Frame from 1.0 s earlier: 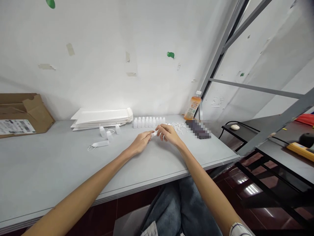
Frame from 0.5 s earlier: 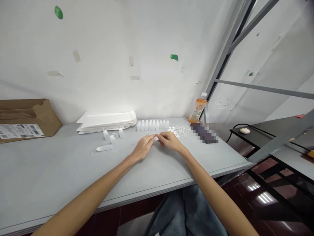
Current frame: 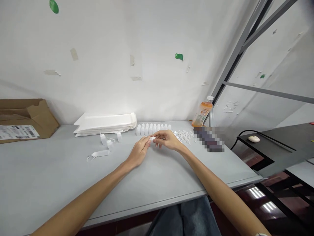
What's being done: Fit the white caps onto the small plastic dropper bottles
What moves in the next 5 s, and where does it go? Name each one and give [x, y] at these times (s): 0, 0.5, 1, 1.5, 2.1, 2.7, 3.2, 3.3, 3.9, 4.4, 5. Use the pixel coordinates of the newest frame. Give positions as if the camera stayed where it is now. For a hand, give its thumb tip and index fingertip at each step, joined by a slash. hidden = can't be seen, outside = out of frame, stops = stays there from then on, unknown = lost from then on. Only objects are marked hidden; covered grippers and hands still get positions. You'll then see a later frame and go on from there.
thin white cord: hidden hidden hidden hidden hidden [160, 138] [156, 136] [156, 137] [155, 137] [155, 142] [155, 142]
left hand: [150, 139]/[154, 137] [154, 142]/[157, 146] [154, 143]/[155, 150] [154, 144]/[158, 144] [153, 144]/[156, 143] [154, 142]/[156, 140] [152, 142]/[149, 137] [152, 143]/[150, 137] [150, 144]/[152, 138] [152, 143]/[155, 140] [152, 142]/[155, 140]
right hand: [153, 140]/[152, 140] [155, 137]/[161, 146] [154, 139]/[160, 148] [154, 140]/[160, 149] [153, 141]/[158, 148] [158, 137]/[158, 145] [161, 134]/[160, 132] [161, 134]/[159, 132] [159, 135]/[158, 135] [156, 139]/[153, 141] [157, 138]/[154, 140]

